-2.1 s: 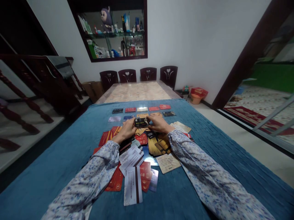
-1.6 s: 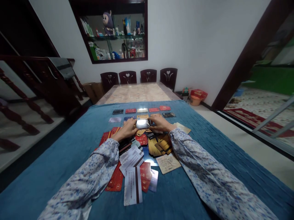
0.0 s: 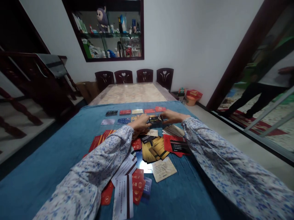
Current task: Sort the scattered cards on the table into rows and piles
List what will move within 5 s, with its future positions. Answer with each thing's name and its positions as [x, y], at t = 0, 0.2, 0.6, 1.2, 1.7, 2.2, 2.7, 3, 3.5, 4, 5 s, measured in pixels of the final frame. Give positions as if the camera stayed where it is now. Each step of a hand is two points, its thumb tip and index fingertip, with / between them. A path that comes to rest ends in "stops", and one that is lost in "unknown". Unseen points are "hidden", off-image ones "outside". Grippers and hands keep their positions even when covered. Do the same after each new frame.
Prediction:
black card with gold print: [155, 120] [158, 118] [163, 116] [165, 116] [165, 116] [165, 116] [165, 115] [165, 115] [165, 116] [164, 116] [162, 118]
left hand: [150, 125]/[151, 121] [153, 123]/[153, 120] [159, 121]/[158, 118] [161, 120]/[160, 118] [160, 120]/[160, 118] [159, 120]/[159, 118] [160, 120]/[159, 117] [160, 119]/[158, 117] [153, 120]/[153, 120] [142, 124]/[143, 124] [112, 137]/[115, 137]
right hand: [163, 123]/[161, 122] [166, 121]/[163, 120] [171, 119]/[168, 117] [172, 118]/[168, 116] [173, 118]/[170, 118] [173, 118]/[168, 117] [173, 118]/[168, 117] [173, 118]/[168, 116] [169, 116]/[166, 114] [161, 118]/[159, 120] [131, 131]/[128, 129]

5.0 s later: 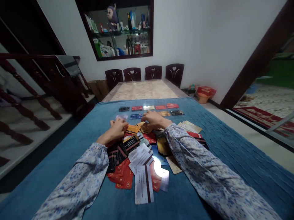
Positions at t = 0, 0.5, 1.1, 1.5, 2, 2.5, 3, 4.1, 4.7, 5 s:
left hand: [126, 130]/[128, 130] [126, 132]/[128, 131] [128, 133]/[131, 132] [129, 134]/[128, 136] [129, 134]/[127, 137] [126, 128]/[127, 132] [125, 127]/[130, 125] [128, 131]/[128, 129] stops
right hand: [144, 125]/[141, 123] [135, 134]/[138, 129] [138, 136]/[139, 131] [140, 133]/[140, 132] [141, 131]/[139, 132] [138, 124]/[137, 126] [138, 123]/[135, 120] [138, 128]/[136, 124] [139, 129]/[139, 127] [140, 130]/[140, 127]

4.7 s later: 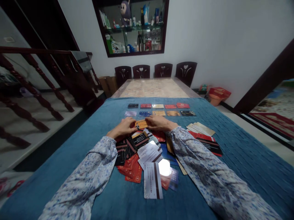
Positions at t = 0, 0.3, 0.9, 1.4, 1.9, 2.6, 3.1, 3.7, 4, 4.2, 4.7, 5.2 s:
orange card: [142, 125] [142, 125] [142, 124] [144, 122] [150, 116] [158, 111] stops
left hand: [137, 129]/[136, 126] [137, 129]/[136, 127] [137, 129]/[137, 126] [139, 127]/[138, 124] [145, 121]/[144, 117] [153, 115]/[152, 113] [154, 116]/[152, 115] [154, 116]/[151, 116] [154, 116]/[152, 115] [154, 116]/[152, 115] [154, 116]/[152, 115] [147, 114]/[148, 112]
right hand: [148, 126]/[147, 124] [149, 127]/[148, 125] [149, 127]/[149, 125] [152, 126]/[151, 123] [158, 119]/[157, 118] [164, 115]/[163, 113] [165, 116]/[164, 114] [164, 116]/[163, 114] [164, 116]/[162, 113] [164, 115]/[162, 113] [164, 116]/[163, 114] [164, 113]/[163, 111]

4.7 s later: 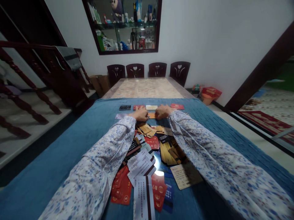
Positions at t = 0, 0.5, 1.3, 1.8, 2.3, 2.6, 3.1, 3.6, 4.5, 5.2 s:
red card: hidden hidden [113, 139] [113, 139] [110, 139] [111, 138] [114, 137] [111, 139] [107, 133] [108, 133]
left hand: [147, 119]/[146, 118] [140, 117]/[141, 114] [117, 128]/[120, 127] [109, 138]/[112, 137] [116, 141]/[112, 141] [117, 140]/[114, 138] [114, 140]/[115, 141] [108, 138]/[113, 138] [104, 132]/[108, 131] [105, 137]/[107, 131]
right hand: [158, 119]/[157, 117] [158, 116]/[157, 113] [141, 118]/[140, 119] [128, 130]/[128, 130] [120, 136]/[117, 136] [120, 135]/[119, 135] [126, 133]/[122, 134] [123, 134]/[119, 134] [120, 127]/[117, 128] [120, 130]/[116, 126]

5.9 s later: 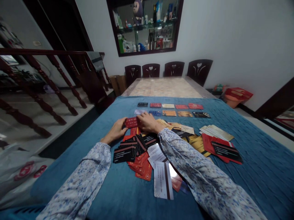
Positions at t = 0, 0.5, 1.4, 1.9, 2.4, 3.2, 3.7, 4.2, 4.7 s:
red card: [132, 122] [132, 122] [143, 115] [151, 109] [154, 104] stops
left hand: [126, 128]/[129, 119] [127, 128]/[130, 120] [137, 120]/[139, 117] [145, 113]/[147, 110] [148, 108]/[149, 106] stops
right hand: [140, 125]/[137, 119] [139, 125]/[138, 121] [149, 119]/[150, 117] [156, 112]/[157, 111] [159, 108]/[159, 107] stops

